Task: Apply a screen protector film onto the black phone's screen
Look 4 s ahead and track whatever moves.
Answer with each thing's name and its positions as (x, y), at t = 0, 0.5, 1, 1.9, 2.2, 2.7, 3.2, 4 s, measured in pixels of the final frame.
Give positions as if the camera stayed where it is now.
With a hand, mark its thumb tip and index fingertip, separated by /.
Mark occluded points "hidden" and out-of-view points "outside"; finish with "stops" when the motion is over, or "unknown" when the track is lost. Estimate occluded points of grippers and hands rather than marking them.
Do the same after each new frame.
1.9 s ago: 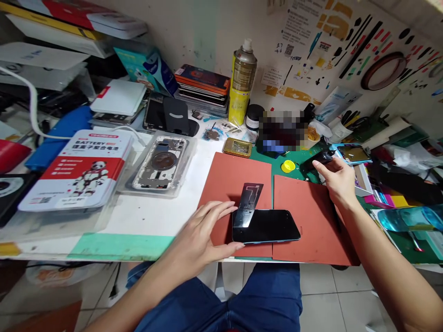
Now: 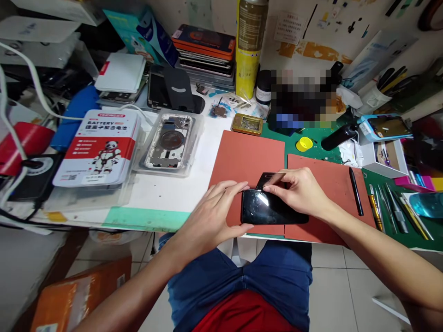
thin glossy dark card: (267, 181) (263, 177) (264, 183) (265, 173) (264, 181) (264, 173) stops
right hand: (264, 187)/(262, 191) (261, 186)/(258, 189) (264, 186)/(258, 190) (259, 184)/(257, 186) stops

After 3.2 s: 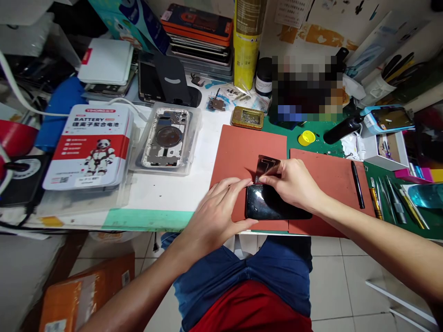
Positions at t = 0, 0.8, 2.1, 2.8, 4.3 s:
thin glossy dark card: (267, 169) (266, 170) (273, 170) (275, 181) (281, 175)
right hand: (262, 177)/(257, 183) (263, 177)/(256, 182) (266, 177)/(263, 182) (274, 179)/(264, 183) (274, 179)/(269, 184)

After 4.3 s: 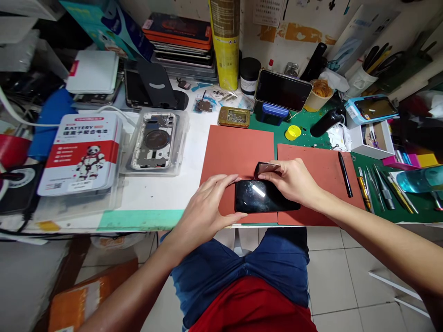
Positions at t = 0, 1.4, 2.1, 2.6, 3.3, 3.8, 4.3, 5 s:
thin glossy dark card: (267, 170) (273, 174) (271, 164) (271, 164) (271, 164) (271, 164) (272, 164) (277, 173)
small black spray bottle: (327, 123) (327, 123) (333, 144) (310, 176) (330, 149) (328, 113) stops
left hand: (244, 211)/(240, 178) (245, 212)/(241, 179) (243, 207)/(241, 174) (244, 208)/(239, 174) (241, 207)/(238, 172) (248, 205)/(241, 165) (242, 207)/(242, 170) (237, 207)/(241, 177)
right hand: (261, 174)/(256, 180) (267, 185)/(264, 176) (322, 153)/(331, 131) (308, 179)/(290, 171) (320, 160)/(331, 139) (320, 123)/(331, 118) (274, 174)/(274, 173) (285, 173)/(275, 176)

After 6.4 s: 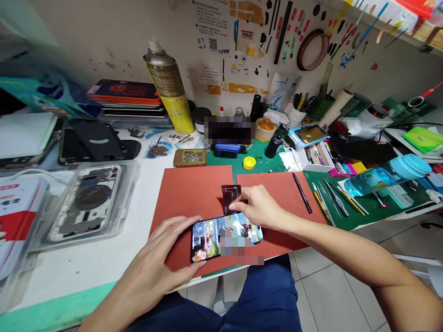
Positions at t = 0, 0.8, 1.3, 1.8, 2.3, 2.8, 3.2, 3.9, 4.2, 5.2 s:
thin glossy dark card: (231, 197) (233, 198) (238, 205) (232, 202) (232, 199) (230, 199) (239, 203) (247, 204) (249, 202) (246, 196)
right hand: (232, 206)/(231, 210) (234, 205)/(232, 211) (234, 209)/(230, 214) (226, 211)/(227, 215) (227, 207)/(227, 212) (228, 207)/(225, 213) (236, 208)/(233, 213) (244, 208)/(240, 211) stops

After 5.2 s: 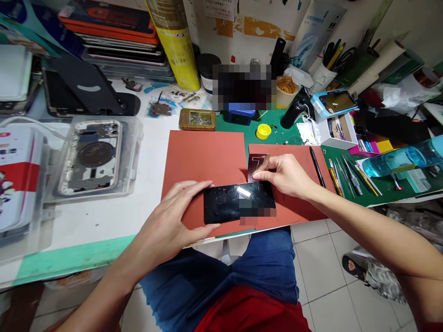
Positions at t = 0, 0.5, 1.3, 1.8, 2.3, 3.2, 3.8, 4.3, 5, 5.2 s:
black smartphone: (239, 203) (240, 203) (240, 203) (239, 207) (237, 207) (238, 206) (238, 207) (239, 208) (231, 179) (228, 166)
thin glossy dark card: (259, 167) (263, 166) (303, 189) (292, 187) (288, 187) (283, 183) (287, 182) (284, 184) (304, 191) (300, 195)
left hand: (216, 218)/(211, 184) (216, 218)/(212, 185) (215, 223)/(218, 192) (211, 229)/(218, 198) (211, 227)/(217, 198) (211, 231)/(216, 198) (211, 230)/(217, 196) (213, 233)/(216, 197) (216, 193)/(183, 143) (210, 155)/(190, 138)
right hand: (255, 175)/(255, 179) (255, 176)/(258, 179) (287, 191)/(287, 197) (280, 190)/(277, 193) (278, 191)/(276, 195) (275, 186)/(271, 189) (273, 184)/(272, 187) (274, 187)/(272, 187) (296, 193)/(290, 192) (293, 201)/(292, 199)

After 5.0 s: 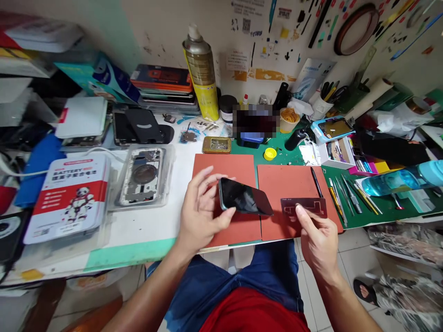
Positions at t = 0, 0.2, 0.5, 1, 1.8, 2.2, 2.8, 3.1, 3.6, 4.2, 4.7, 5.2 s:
black smartphone: (245, 197) (244, 188) (250, 185) (256, 184) (258, 184) (254, 183) (252, 183) (253, 182) (255, 183) (252, 183) (250, 185) (248, 184)
thin glossy dark card: (303, 207) (299, 212) (291, 199) (283, 191) (283, 199) (281, 204) (280, 205) (282, 204) (283, 207) (283, 205) (280, 206) (279, 205)
left hand: (234, 208)/(213, 171) (232, 180)/(217, 167) (243, 171)/(233, 163) (251, 165)/(246, 157) (254, 164)/(250, 156) (248, 165)/(245, 155) (244, 167)/(240, 156) (246, 169)/(241, 156) (249, 171)/(242, 152) (241, 172)/(236, 154) (239, 177)/(230, 153) (235, 180)/(228, 154)
right hand: (296, 210)/(292, 208) (293, 216)/(293, 215) (285, 202)/(285, 200) (278, 193)/(276, 191) (278, 201)/(278, 199) (278, 206)/(276, 204) (277, 207)/(274, 203) (277, 207)/(273, 203) (277, 210)/(273, 208) (272, 210)/(272, 206) (270, 210)/(268, 207) (269, 212)/(268, 210)

